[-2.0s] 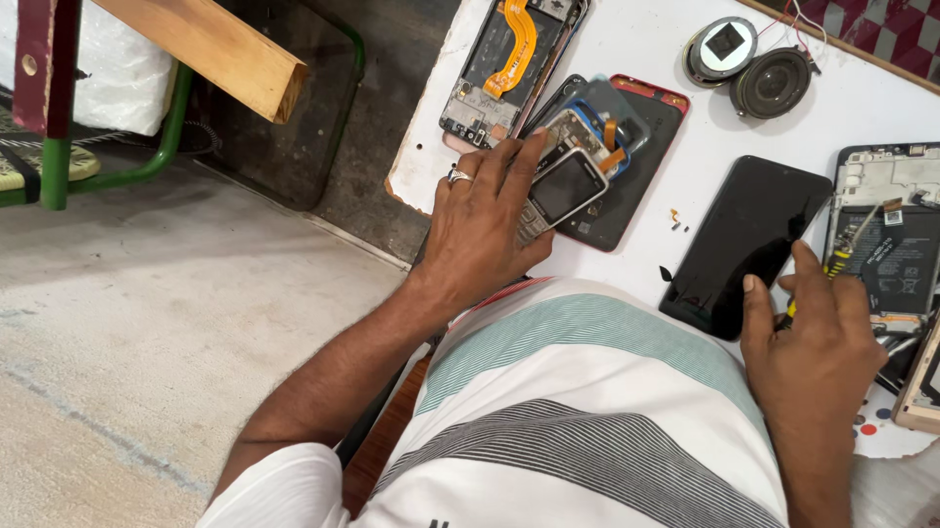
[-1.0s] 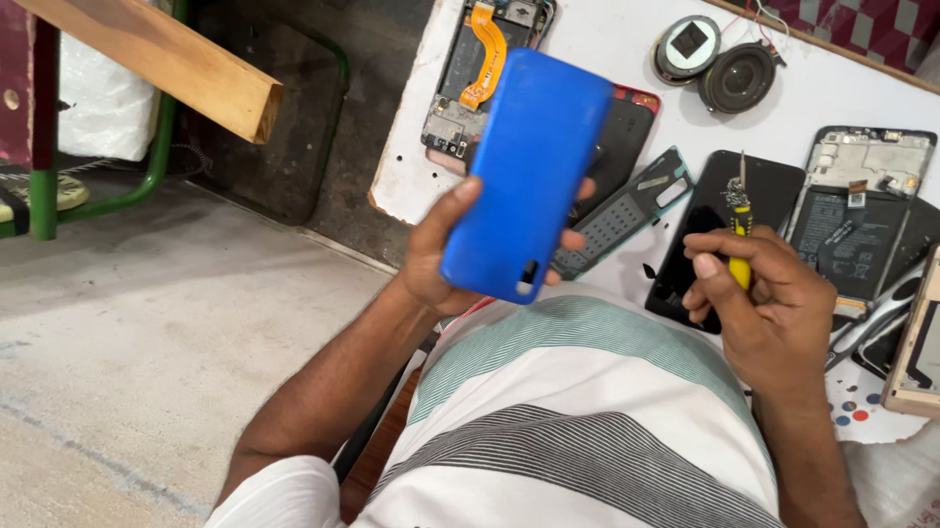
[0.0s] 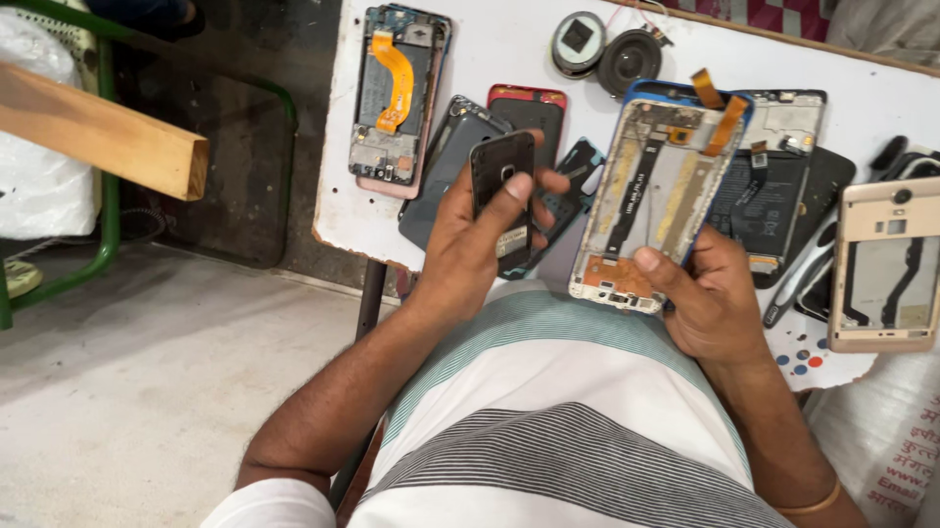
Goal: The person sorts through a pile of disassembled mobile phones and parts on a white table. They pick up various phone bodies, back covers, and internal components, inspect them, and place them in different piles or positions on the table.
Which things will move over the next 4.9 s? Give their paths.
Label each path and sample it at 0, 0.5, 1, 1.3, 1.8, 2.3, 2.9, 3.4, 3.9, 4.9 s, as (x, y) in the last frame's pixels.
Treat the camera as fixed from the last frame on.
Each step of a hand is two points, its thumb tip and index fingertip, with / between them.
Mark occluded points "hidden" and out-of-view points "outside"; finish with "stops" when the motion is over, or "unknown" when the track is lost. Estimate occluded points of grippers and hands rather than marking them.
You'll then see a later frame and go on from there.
small black keypad phone: (504, 198) (368, 221) (301, 215) (195, 195) (346, 108) (358, 100) stops
phone display frame with blue back cover: (660, 198) (678, 182) (691, 184) (689, 189) (681, 197) (677, 206) (656, 205) (661, 208) (633, 221) (648, 218)
pink opened phone with orange ribbon cable: (398, 98) (398, 98) (398, 98) (398, 98) (398, 98) (386, 116) (391, 120) (325, 81) outside hidden
left hand: (521, 181)/(535, 141) (396, 138)/(467, 119) (367, 143)/(400, 125) (280, 130)/(262, 122) (450, 88)/(419, 52) (412, 142)/(333, 80) (425, 147)/(357, 89) (343, 127)/(291, 67) outside outside
right hand: (647, 254)/(633, 232) (668, 238)/(661, 221) (684, 238)/(678, 223) (686, 241)/(681, 226) (675, 249)/(673, 233) (667, 252)/(660, 230) (655, 249)/(645, 227) (651, 258)/(645, 238) (629, 253)/(628, 229) (645, 253)/(639, 234)

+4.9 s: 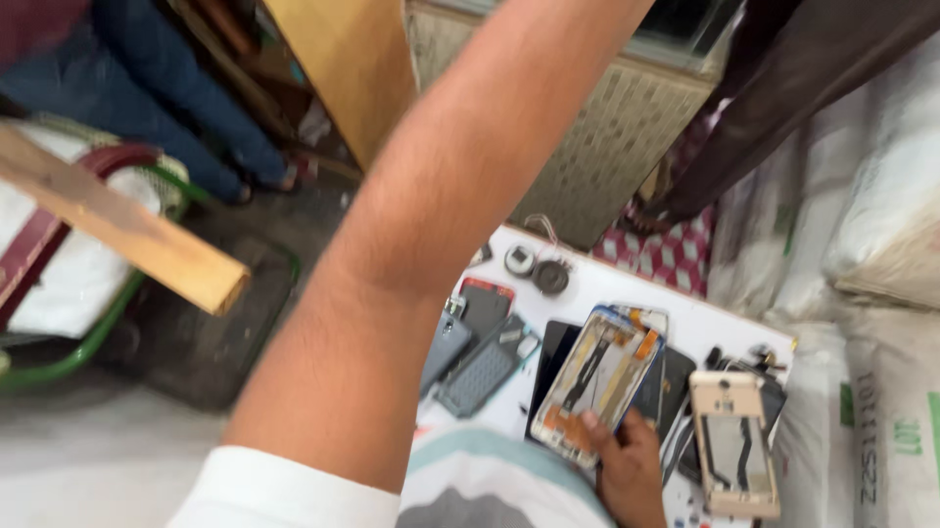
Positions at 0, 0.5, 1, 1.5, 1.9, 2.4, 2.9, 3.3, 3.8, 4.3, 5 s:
phone display frame with blue back cover: (596, 387) (621, 387) (646, 393) (646, 394) (642, 399) (642, 397) (643, 394) (623, 368) (386, 277) (401, 268) (441, 309)
yellow screwdriver: hidden hidden hidden hidden hidden hidden hidden hidden (593, 331) (666, 395) (588, 423)
grey HTC back cover: (444, 349) (444, 349) (444, 349) (445, 348) (386, 323) (418, 313) (412, 308) (421, 371) stops
dark phone body with exposed internals: (424, 326) (424, 326) (424, 326) (424, 326) (424, 326) (438, 347) (421, 276) (421, 265) hidden hidden hidden
teal and grey phone back panel: (486, 367) (486, 367) (486, 367) (486, 367) (486, 367) (486, 367) (486, 367) (486, 367) (486, 367) (534, 380) (526, 373)
left hand: outside/(698, 3) (648, 172)/(623, 142) unknown
right hand: (593, 415)/(589, 399) (616, 423)/(612, 410) (632, 429)/(629, 415) (640, 436)/(636, 427) (646, 436)/(640, 431) (647, 435)/(642, 424) (648, 433)/(646, 428) (623, 415)/(624, 403) (551, 371)/(568, 336) (617, 432)/(629, 422) (576, 425)/(583, 438)

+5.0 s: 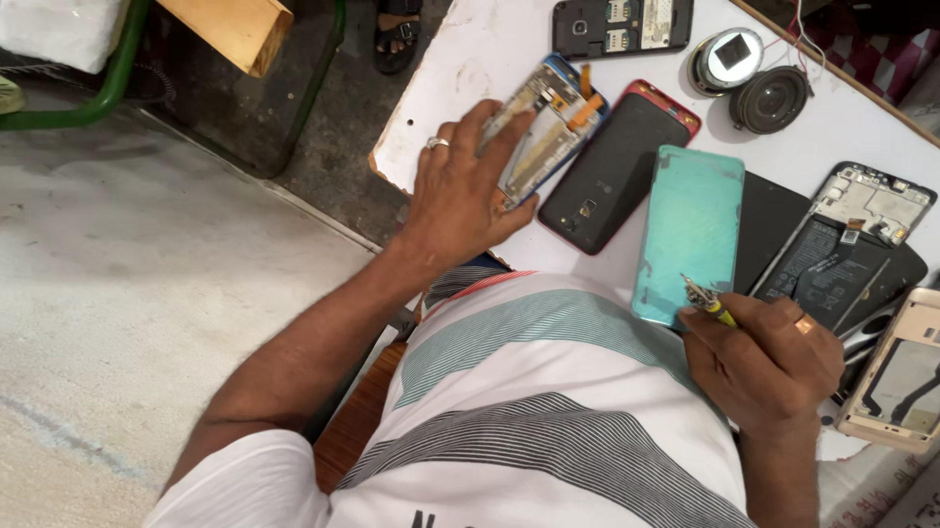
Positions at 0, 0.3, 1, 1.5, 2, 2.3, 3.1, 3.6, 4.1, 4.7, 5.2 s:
small black keypad phone: (623, 25) (623, 25) (623, 25) (624, 24) outside (732, 279) (748, 293) (741, 275) (744, 286) (755, 292) (765, 299)
phone display frame with blue back cover: (540, 129) (558, 143) (552, 139) (552, 139) (552, 139) (552, 139) (509, 57) stops
yellow screwdriver: (711, 304) (724, 313) (707, 300) (738, 305) (755, 297) (763, 235) (794, 244) (797, 224) (806, 236) (814, 248) (827, 251)
grey HTC back cover: (505, 211) (505, 211) (505, 211) (505, 211) (505, 211) (505, 211) (505, 211) (548, 160) (572, 96) stops
teal and grey phone back panel: (689, 238) (688, 247) (490, 75) (454, 141) stops
black LG phone: (617, 170) (617, 170) (617, 170) (617, 170) (617, 170) (617, 170) (617, 170) (617, 170) (673, 170) (714, 164) (645, 127)
left hand: (529, 205)/(524, 118) (568, 214)/(548, 125) (460, 83)/(449, 37) (583, 69)/outside (597, 48)/outside (677, 321)/(699, 239) (519, 101)/(463, 13) (521, 262)/(551, 186) (580, 272)/(663, 121) (578, 279)/(635, 92) (474, 108)/(601, 124)
right hand: (692, 303)/(700, 319) (702, 308)/(706, 322) (654, 314)/(689, 309) (683, 323)/(712, 317) (699, 319)/(723, 306) (752, 292)/(740, 289) (774, 294)/(758, 300) (768, 274)/(758, 269) (774, 283)/(767, 279) (783, 292)/(775, 286) (799, 298)/(794, 286)

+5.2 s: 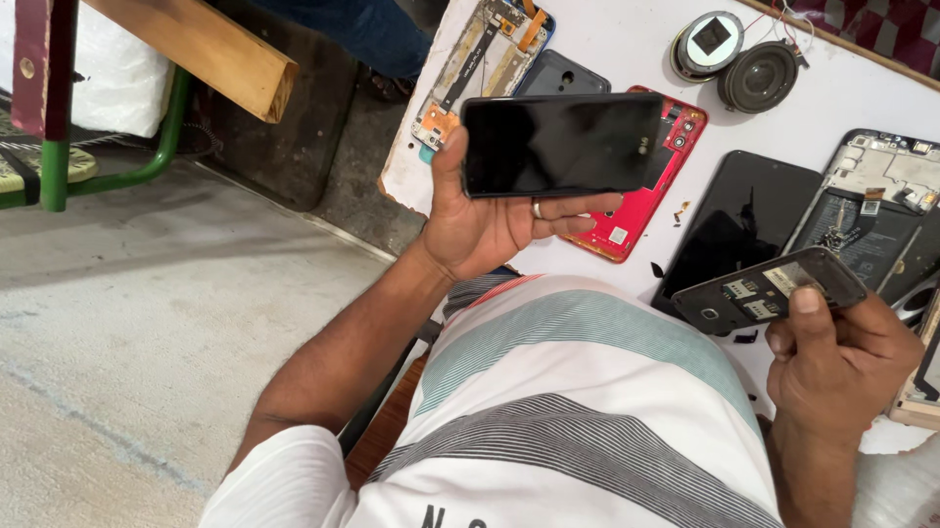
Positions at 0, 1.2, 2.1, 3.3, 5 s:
small black keypad phone: (768, 292) (628, 205) (609, 167) hidden hidden
yellow screwdriver: (833, 238) (708, 176) (760, 246) (827, 317) (850, 372)
black LG phone: (562, 145) (583, 147) (716, 202) (622, 173) (613, 202)
red phone back cover: (643, 183) (643, 183) (635, 175) (568, 234) (568, 234)
opened phone with black battery: (867, 217) (867, 217) (867, 217) (867, 217) (873, 322)
left hand: (451, 132)/(581, 132) (534, 206)/(564, 154) (590, 240)/(601, 196) (623, 241)/(643, 142) (804, 406)/(788, 409)
right hand: (807, 289)/(802, 276) (659, 193)/(680, 195) (727, 225)/(731, 233) (767, 340)/(794, 325) (929, 406)/(850, 347)

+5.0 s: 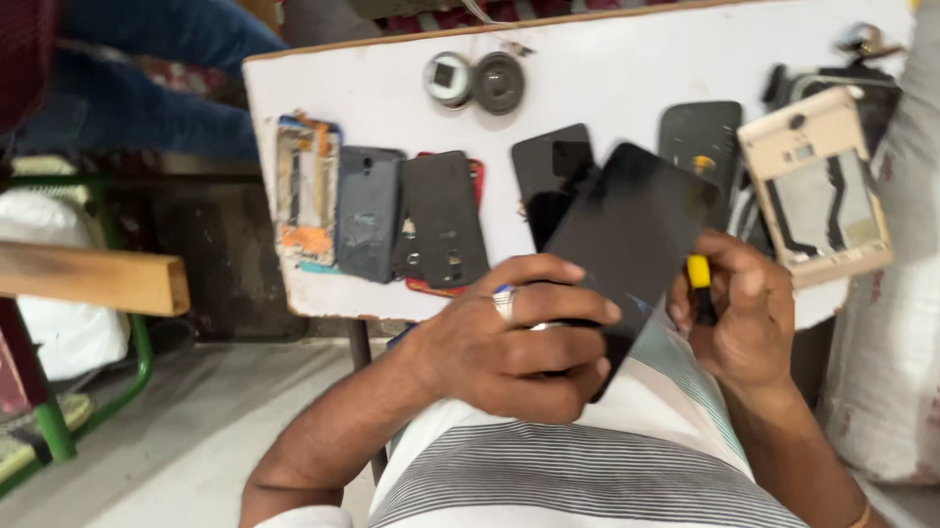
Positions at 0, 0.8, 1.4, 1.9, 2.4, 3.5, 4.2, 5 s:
yellow screwdriver: (699, 274) (629, 240) (630, 240) (636, 237) (632, 232) (622, 233) stops
grey HTC back cover: (369, 213) (369, 213) (369, 213) (369, 213) (369, 213) (369, 213) (367, 235) (297, 233)
black LG phone: (442, 220) (442, 220) (442, 220) (442, 220) (442, 220) (443, 230) (465, 237) (465, 237)
opened phone with black battery: (624, 257) (392, 166) (266, 116) (269, 105) (203, 197) (181, 204) stops
right hand: (758, 276)/(696, 248) (624, 286)/(618, 276) (626, 281)/(619, 277) (629, 276)/(624, 275) (626, 274)/(622, 271) (616, 275)/(610, 264) stops

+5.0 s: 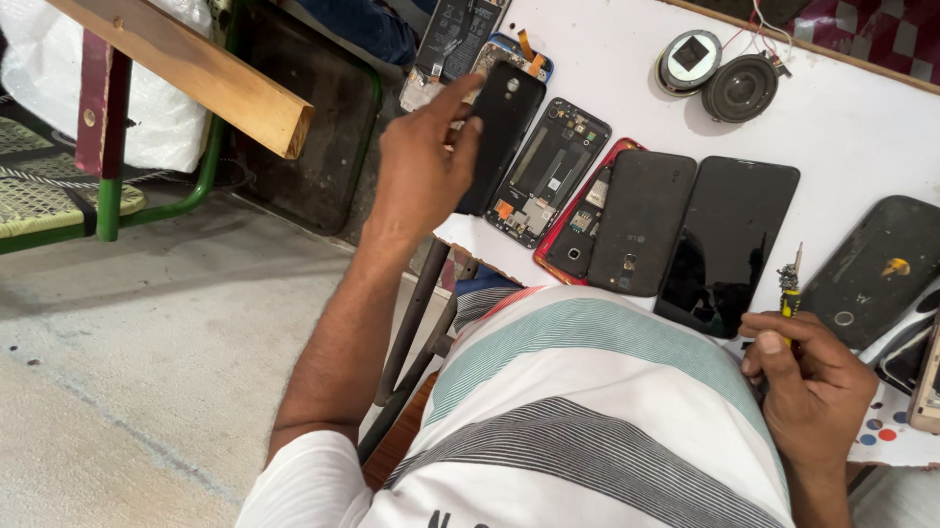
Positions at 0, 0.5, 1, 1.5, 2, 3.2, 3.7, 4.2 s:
small black keypad phone: (586, 223) (586, 223) (586, 223) (586, 223) (586, 223) (726, 239) (880, 316) (860, 315)
yellow screwdriver: (790, 296) (794, 296) (792, 296) (795, 303) (796, 299) (766, 263) hidden hidden
grey HTC back cover: (495, 136) (561, 161) (553, 136) stops
black LG phone: (642, 223) (642, 223) (642, 223) (645, 231) (528, 142) (534, 133) stops
red phone back cover: (585, 214) (585, 214) (585, 214) (585, 214) (585, 214) (585, 214) (585, 214) (628, 214)
left hand: (477, 120)/(476, 69) (555, 195)/(544, 144) (619, 219)/(589, 154) (642, 213)/(635, 169) (491, 196)/(491, 191) (730, 221)/(706, 172) (614, 163)/(622, 139) (660, 140)/(662, 129)
right hand: (763, 329)/(752, 322) (766, 329)/(754, 325) (764, 329)/(753, 325) (769, 333)/(754, 328) (768, 332)/(756, 330) (726, 301)/(741, 270) (859, 342)/(823, 346) (846, 343)/(814, 344)

